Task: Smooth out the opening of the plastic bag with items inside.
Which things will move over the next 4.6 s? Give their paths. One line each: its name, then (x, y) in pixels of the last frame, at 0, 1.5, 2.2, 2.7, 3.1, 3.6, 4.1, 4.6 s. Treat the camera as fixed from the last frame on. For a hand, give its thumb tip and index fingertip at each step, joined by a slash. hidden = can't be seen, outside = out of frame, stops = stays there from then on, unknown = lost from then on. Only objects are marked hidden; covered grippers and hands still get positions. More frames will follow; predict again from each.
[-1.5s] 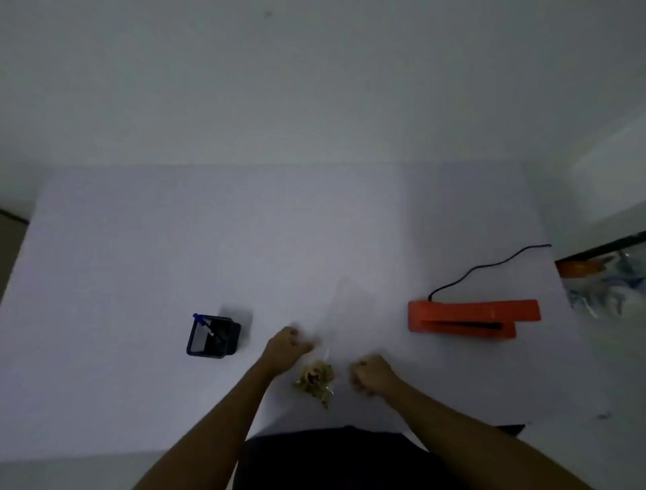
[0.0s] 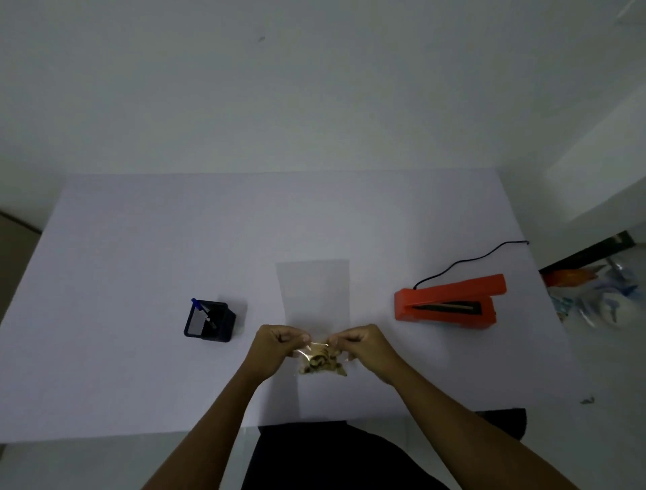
clear plastic bag with snacks: (318, 328) (324, 348) (323, 349) (320, 346) (317, 352) (320, 332) stops
left hand: (307, 338)/(309, 337) (310, 342)/(298, 355) (309, 347)/(291, 355) (306, 345)/(291, 352) (306, 347)/(289, 346) (332, 378)/(324, 363) (355, 389)/(335, 349) (357, 394)/(336, 352)
right hand: (332, 340)/(329, 337) (329, 353)/(341, 364) (336, 357)/(355, 362) (346, 344)/(357, 351) (335, 357)/(346, 361) (337, 355)/(349, 361) (333, 327)/(322, 340) (343, 268)/(332, 278)

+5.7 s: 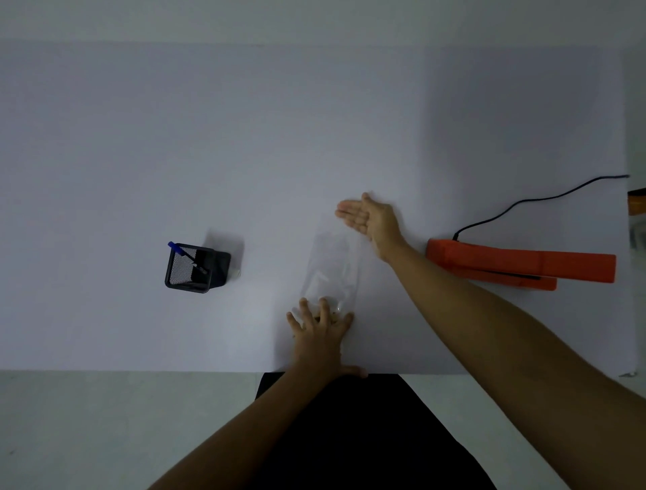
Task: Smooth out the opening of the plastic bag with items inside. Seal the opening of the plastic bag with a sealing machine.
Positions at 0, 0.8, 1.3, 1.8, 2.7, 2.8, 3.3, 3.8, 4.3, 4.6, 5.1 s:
clear plastic bag with snacks: (331, 281) (332, 279) (333, 272) (332, 275) (328, 299) (329, 298) (329, 303) (384, 312) (472, 346) (504, 345) (496, 342)
left hand: (368, 373)/(348, 308) (369, 371)/(347, 308) (369, 369)/(349, 305) (372, 362)/(348, 307) (330, 248)/(322, 259) (330, 248)/(320, 258) (328, 262)/(328, 269) (375, 273)/(382, 281) (463, 314)/(462, 329) (488, 302)/(496, 312) (488, 292)/(491, 302)
right hand: (361, 197)/(340, 209) (347, 194)/(328, 208) (348, 275)/(330, 289) (360, 208)/(342, 223) (360, 207)/(342, 224) (362, 207)/(344, 223) (365, 263)/(353, 270) (423, 290)/(408, 299) (511, 326)/(497, 337) (538, 310)/(525, 322) (530, 304)/(517, 310)

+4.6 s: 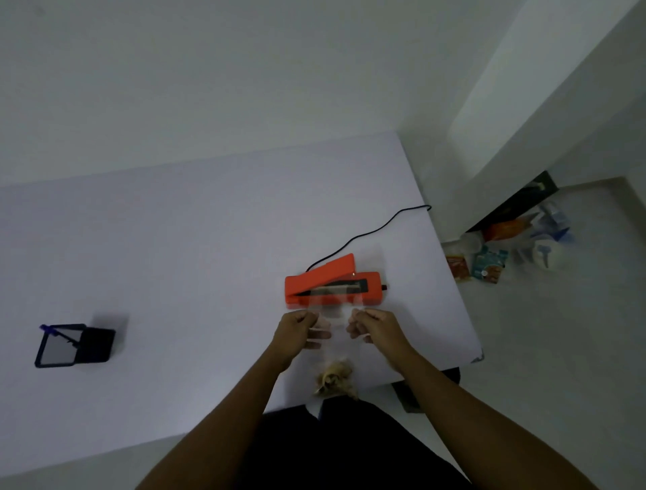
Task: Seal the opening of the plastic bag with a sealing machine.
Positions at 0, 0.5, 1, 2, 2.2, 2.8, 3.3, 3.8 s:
right hand: (355, 313)/(350, 325) (352, 310)/(348, 318) (353, 308)/(348, 319) (363, 296)/(364, 313) (368, 264)/(367, 282) (357, 261)/(361, 263) (369, 268)/(374, 269) (375, 274)/(377, 276)

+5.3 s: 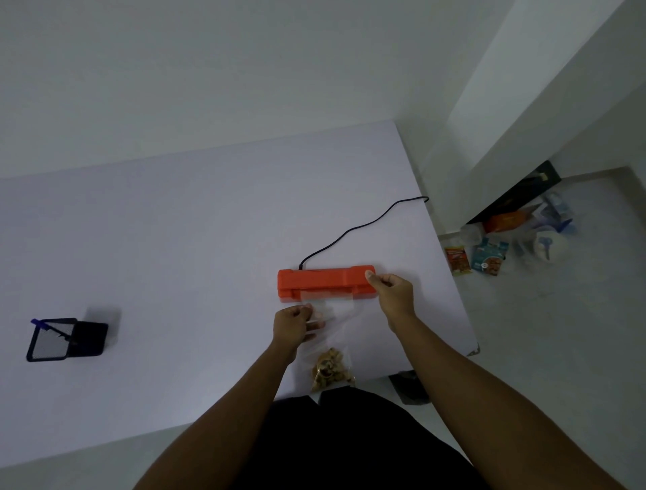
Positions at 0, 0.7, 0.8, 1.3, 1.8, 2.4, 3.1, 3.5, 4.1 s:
clear plastic bag with snacks: (331, 343) (330, 343) (329, 343) (330, 343) (331, 341) (335, 337) (334, 333) (295, 337) (146, 363)
left hand: (308, 306)/(314, 310) (309, 306)/(315, 311) (309, 306)/(315, 310) (308, 308)/(315, 314) (304, 301)/(310, 302) (324, 290)/(324, 283) (319, 305)/(325, 307) (261, 324)/(269, 325) (123, 331)/(136, 328)
right hand: (368, 272)/(369, 283) (368, 271)/(371, 282) (369, 269)/(369, 281) (363, 267)/(352, 268) (367, 295)/(372, 267) (369, 294)/(374, 264) (373, 316)/(360, 296) (300, 303)/(294, 305) (152, 322)/(143, 326)

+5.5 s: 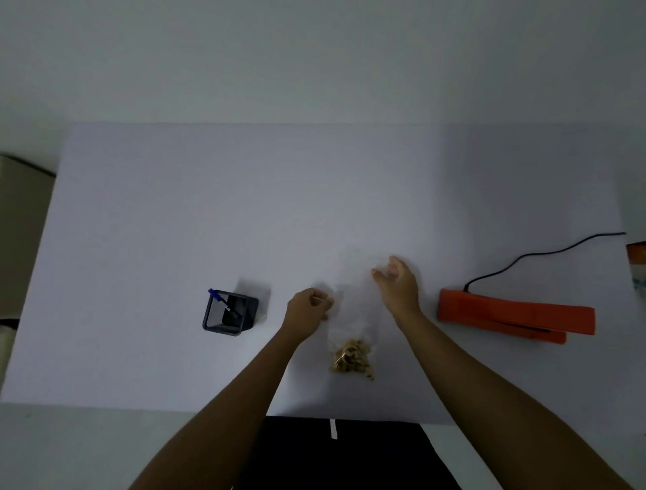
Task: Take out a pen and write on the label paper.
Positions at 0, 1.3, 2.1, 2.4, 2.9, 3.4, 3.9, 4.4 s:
blue marker pen: (221, 300) (226, 297) (229, 341) (241, 340) (308, 334) (280, 341) stops
blue pen cap: hidden (201, 319) (188, 328) (183, 340) (173, 362) (202, 328) hidden hidden
black mesh pen holder: (230, 313) (229, 291) (185, 275) (193, 286) stops
left hand: (330, 300)/(327, 302) (184, 304)/(180, 321) (168, 309)/(182, 293) (204, 349)/(202, 350) (183, 354)/(168, 375) (202, 334)/(198, 336) (197, 326)/(199, 331) (212, 333)/(210, 321)
right hand: (374, 271)/(389, 260) (221, 290)/(219, 295) (223, 312)/(208, 338) (231, 314)/(218, 346) (298, 318)/(295, 335) (278, 319)/(262, 344) (268, 324)/(253, 347) (271, 323)/(256, 346)

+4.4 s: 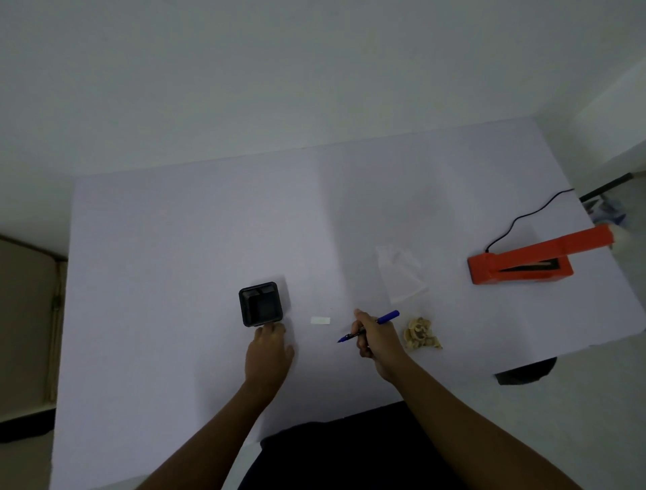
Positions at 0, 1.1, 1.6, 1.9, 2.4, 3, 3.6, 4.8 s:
blue marker pen: (369, 326) (380, 305) (375, 306) (373, 308) (340, 314) (338, 321) (331, 316) (332, 305)
small white label paper: (320, 320) (331, 316) (328, 317) (328, 318) (335, 313) hidden hidden hidden
left hand: (291, 345)/(284, 335) (335, 323)/(321, 307) (316, 327)/(314, 323) (317, 325)/(315, 324) (330, 321)/(329, 322) (326, 323)/(330, 334) (321, 320)/(322, 324) (309, 308)/(314, 321)
right hand: (357, 313)/(354, 335) (366, 296)/(365, 313) (362, 297)/(362, 314) (360, 299)/(360, 315) (338, 321)/(330, 309) (333, 321)/(329, 317) (329, 312)/(322, 313) (317, 295)/(321, 314)

